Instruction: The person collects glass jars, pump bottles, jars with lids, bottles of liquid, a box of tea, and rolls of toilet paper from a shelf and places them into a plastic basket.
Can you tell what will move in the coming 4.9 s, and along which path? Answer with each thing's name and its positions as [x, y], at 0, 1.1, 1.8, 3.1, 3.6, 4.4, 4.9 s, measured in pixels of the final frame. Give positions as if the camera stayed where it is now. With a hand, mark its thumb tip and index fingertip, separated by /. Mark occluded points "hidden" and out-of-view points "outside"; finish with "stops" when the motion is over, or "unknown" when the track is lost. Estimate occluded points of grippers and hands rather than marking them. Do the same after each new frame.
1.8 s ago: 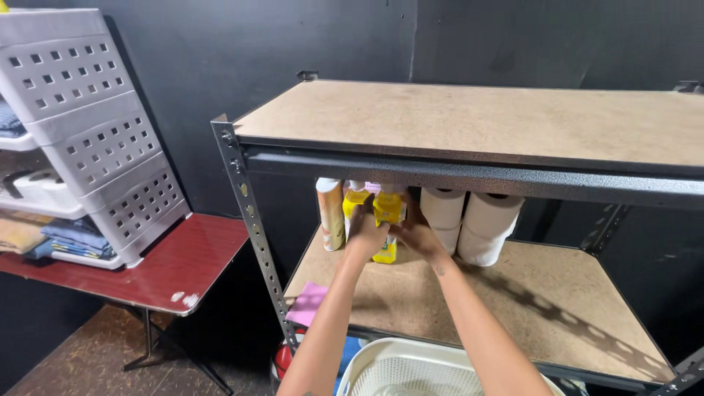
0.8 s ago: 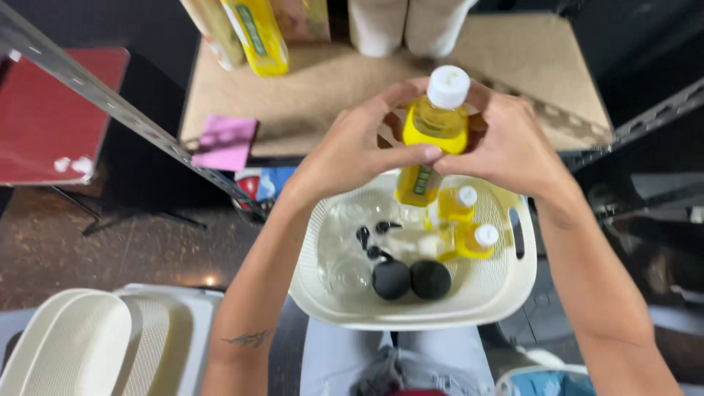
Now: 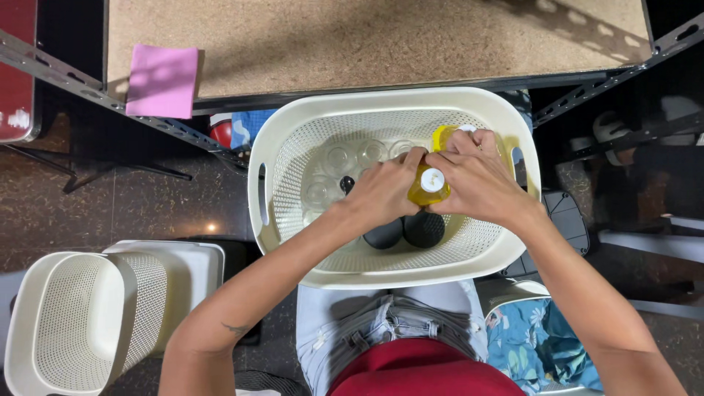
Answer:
yellow bottle with white cap: outside outside outside [431, 130] [396, 151] [402, 161] [391, 176]
left hand: [410, 203]/[419, 154] outside outside [425, 174]/[420, 94] [389, 184]/[385, 124] [354, 181]/[353, 189] [348, 175]/[351, 180]
right hand: [428, 203]/[432, 171] [309, 40]/outside outside [422, 165]/[434, 100] [394, 182]/[391, 127] [398, 190]/[399, 141] [394, 204]/[385, 158]

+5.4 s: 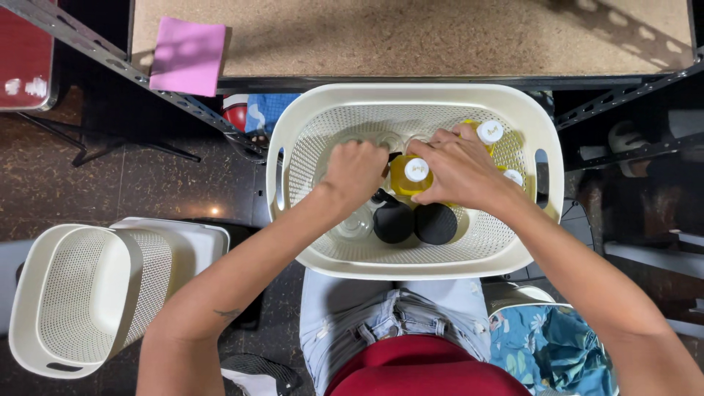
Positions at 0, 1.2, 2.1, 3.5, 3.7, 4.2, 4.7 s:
peach bottle with white oval top: hidden outside outside [443, 112] [442, 115] [442, 123] [435, 128]
left hand: [372, 171]/[373, 159] outside outside [424, 135]/[411, 100] [421, 137]/[412, 97] [417, 144]/[426, 103] [316, 9]/outside
right hand: [415, 203]/[414, 158] outside outside [444, 142]/[451, 96] [448, 147]/[452, 94] [450, 149]/[451, 103] [484, 10]/outside

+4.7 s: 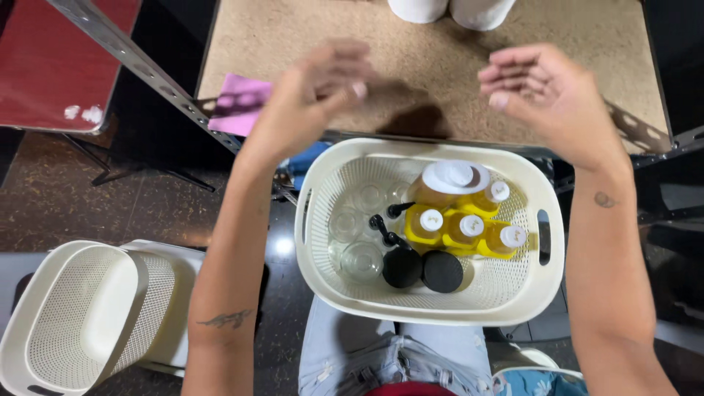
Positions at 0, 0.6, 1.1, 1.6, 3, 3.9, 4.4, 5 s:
peach bottle with white oval top: [449, 184] [449, 184] [449, 184] [449, 184] [353, 184] [363, 181] [351, 172] [346, 172]
pink Earl Grey tea box: hidden outside outside outside [522, 163] [449, 182] [456, 180] [460, 181]
left hand: [362, 89]/[369, 54] outside outside [319, 5]/outside [363, 200]/[320, 177] [373, 197]/[340, 173] [347, 177]/[329, 141] [343, 197]/[310, 129]
right hand: [493, 101]/[493, 66] outside outside outside [517, 186]/[563, 118] [458, 206]/[486, 160] [463, 198]/[482, 155] [472, 201]/[488, 152]

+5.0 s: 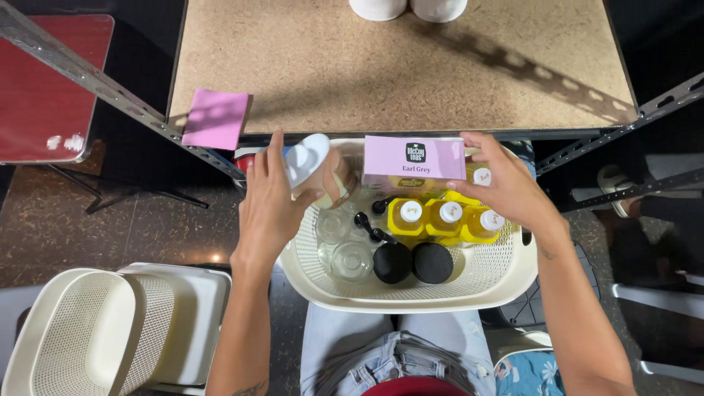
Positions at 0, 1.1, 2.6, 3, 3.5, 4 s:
peach bottle with white oval top: [319, 171] hidden [319, 192] stops
pink Earl Grey tea box: [415, 164] [414, 179] stops
white toilet paper roll: hidden outside [530, 178] [465, 260] [456, 270] [447, 271]
left hand: [319, 196]/[277, 131] outside [519, 229]/[469, 145] [449, 302]/[437, 231] [420, 286]/[429, 252] [423, 277]/[427, 259]
right hand: [447, 186]/[460, 137] outside [531, 230]/[577, 122] [471, 311]/[477, 225] [469, 304]/[458, 236] [464, 279]/[454, 265]

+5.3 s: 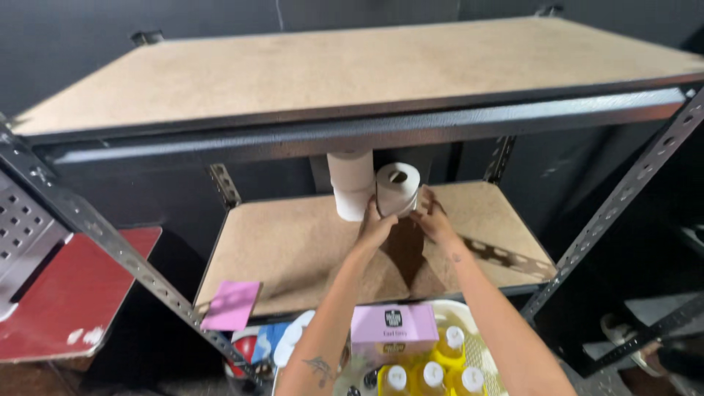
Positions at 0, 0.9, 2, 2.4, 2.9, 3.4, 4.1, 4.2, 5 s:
white toilet paper roll: [397, 189] [410, 239] outside outside outside outside stops
white toilet paper roll: [351, 169] [351, 169] [351, 169] [351, 169] [351, 169] [351, 169] [351, 169] [354, 175] [357, 206]
left hand: [399, 220]/[377, 195] [411, 268]/[395, 219] outside outside outside [381, 366]/[385, 343] [346, 201]/[325, 170] [345, 196]/[326, 165] [360, 242]/[334, 189]
right hand: [409, 205]/[426, 183] [414, 263]/[425, 220] outside/[384, 394] outside outside [407, 395]/[389, 369] [366, 192]/[386, 163] [365, 189]/[384, 158] [357, 242]/[379, 192]

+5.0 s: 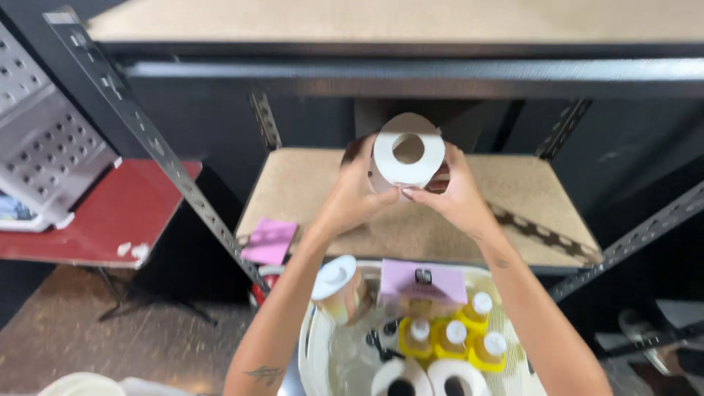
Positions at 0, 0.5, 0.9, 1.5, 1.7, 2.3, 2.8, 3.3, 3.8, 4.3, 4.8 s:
white toilet paper roll: [408, 155] [365, 322] [344, 364] [343, 356] [347, 347] stops
white toilet paper roll: [396, 165] [396, 165] [396, 165] [396, 165] [396, 165] [398, 144] [403, 149] [405, 156] [405, 305] [480, 393] [474, 395]
left hand: [405, 193]/[385, 136] [367, 370]/[349, 280] outside/[337, 342] outside/[339, 344] [366, 354]/[363, 315] [393, 172]/[386, 136] [399, 166]/[379, 133] [394, 179]/[381, 139] [385, 351]/[368, 284] outside/[453, 359] [303, 325]/[314, 313]
right hand: [400, 194]/[429, 146] [378, 378]/[385, 305] outside/[364, 347] [374, 390]/[366, 343] [380, 358]/[364, 319] [402, 171]/[411, 165] [404, 165]/[427, 135] [403, 182]/[420, 156] [406, 363]/[412, 270] outside/[478, 349] outside/[497, 354]

